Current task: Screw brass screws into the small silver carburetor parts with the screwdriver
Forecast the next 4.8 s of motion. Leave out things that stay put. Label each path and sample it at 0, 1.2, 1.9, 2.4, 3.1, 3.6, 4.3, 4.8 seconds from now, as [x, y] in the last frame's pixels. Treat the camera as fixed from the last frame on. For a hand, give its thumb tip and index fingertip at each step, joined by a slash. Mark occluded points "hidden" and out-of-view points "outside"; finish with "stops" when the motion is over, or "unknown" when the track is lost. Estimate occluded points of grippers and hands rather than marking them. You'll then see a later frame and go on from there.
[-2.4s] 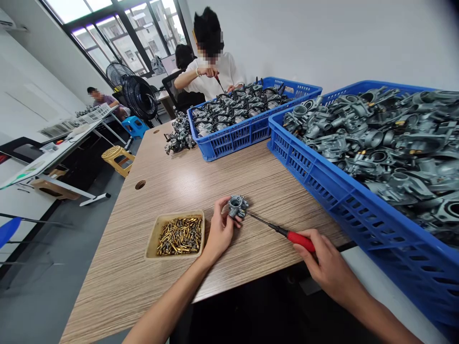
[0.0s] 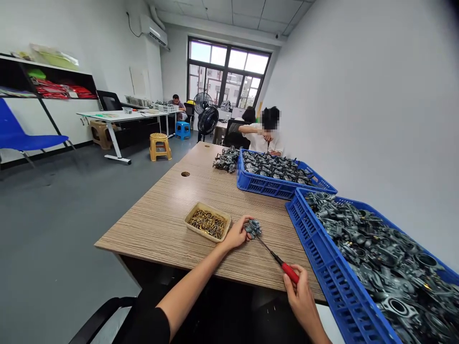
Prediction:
right hand: [286, 272]/[289, 267] [284, 274]/[287, 270] [285, 274]/[287, 268] [287, 273]/[286, 272] [285, 273]/[285, 275] [284, 273]/[284, 269] [284, 273]/[283, 271] [283, 274]/[285, 267]

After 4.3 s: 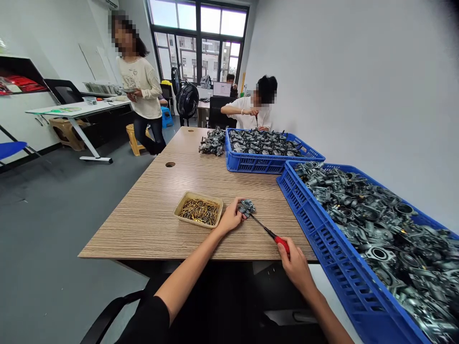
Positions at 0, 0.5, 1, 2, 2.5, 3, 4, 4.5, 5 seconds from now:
red-handled screwdriver: [271, 233] [272, 234] [271, 233] [280, 220] [266, 221] [262, 227] hidden hidden hidden
small silver carburetor part: [247, 207] [247, 208] [247, 208] [249, 208] [254, 218] [256, 217] hidden hidden hidden
left hand: [242, 213]/[246, 201] [242, 213]/[246, 200] [242, 213]/[246, 201] [246, 216]/[249, 200] [248, 220]/[259, 210] [247, 218]/[253, 204] [246, 220]/[251, 216] stops
right hand: [279, 245]/[278, 242] [278, 245]/[279, 239] [280, 244]/[279, 239] [291, 231]/[287, 226] [271, 222]/[271, 225] [260, 230]/[261, 235] unknown

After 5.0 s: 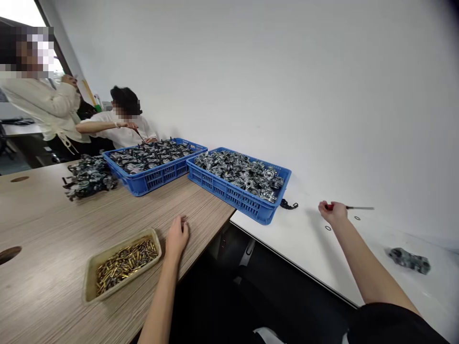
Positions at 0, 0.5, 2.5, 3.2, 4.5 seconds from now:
red-handled screwdriver: [347, 207] hidden [189, 206] [212, 200] [212, 203]
small silver carburetor part: hidden [250, 172] [179, 215] [180, 217] [184, 218]
left hand: [185, 223]/[186, 218] [184, 223]/[187, 218] [183, 218]/[173, 209] [182, 219]/[174, 211] [182, 225]/[181, 211]
right hand: [330, 190]/[327, 190] [245, 175]/[247, 173] [181, 211]/[183, 211] [208, 207]/[207, 207] [209, 208]/[208, 209]

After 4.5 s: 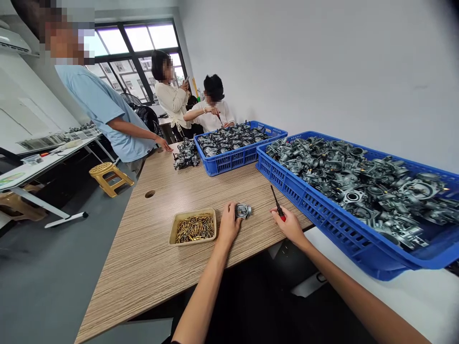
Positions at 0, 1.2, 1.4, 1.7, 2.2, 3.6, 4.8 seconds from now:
small silver carburetor part: [243, 211] [243, 213] [240, 210] [235, 206] stops
left hand: [239, 218]/[240, 204] [246, 215]/[240, 203] [240, 211]/[234, 200] [236, 208]/[232, 199] [239, 209]/[237, 200] [186, 223]/[192, 221] [192, 212]/[190, 212]

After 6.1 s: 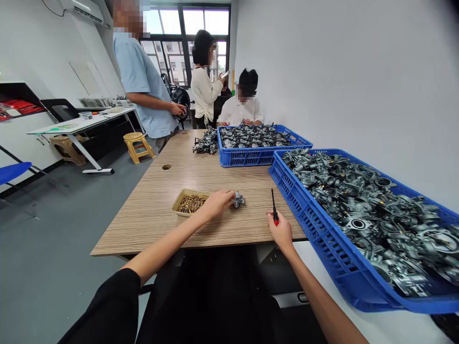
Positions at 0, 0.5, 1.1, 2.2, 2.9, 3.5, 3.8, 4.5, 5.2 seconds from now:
red-handled screwdriver: [275, 210] [275, 211] [275, 210] [275, 210] [272, 205] [261, 210] [259, 210] [256, 210] [255, 207]
left hand: [232, 201]/[234, 201] [236, 201]/[236, 201] [238, 201]/[237, 202] [243, 206]/[243, 204] stops
right hand: [269, 214]/[268, 215] [269, 214]/[267, 215] [269, 214]/[267, 214] [269, 214]/[268, 214] [277, 213]/[274, 209] [269, 215]/[263, 210] [269, 215]/[259, 209] [269, 219]/[254, 209] [264, 213]/[261, 210]

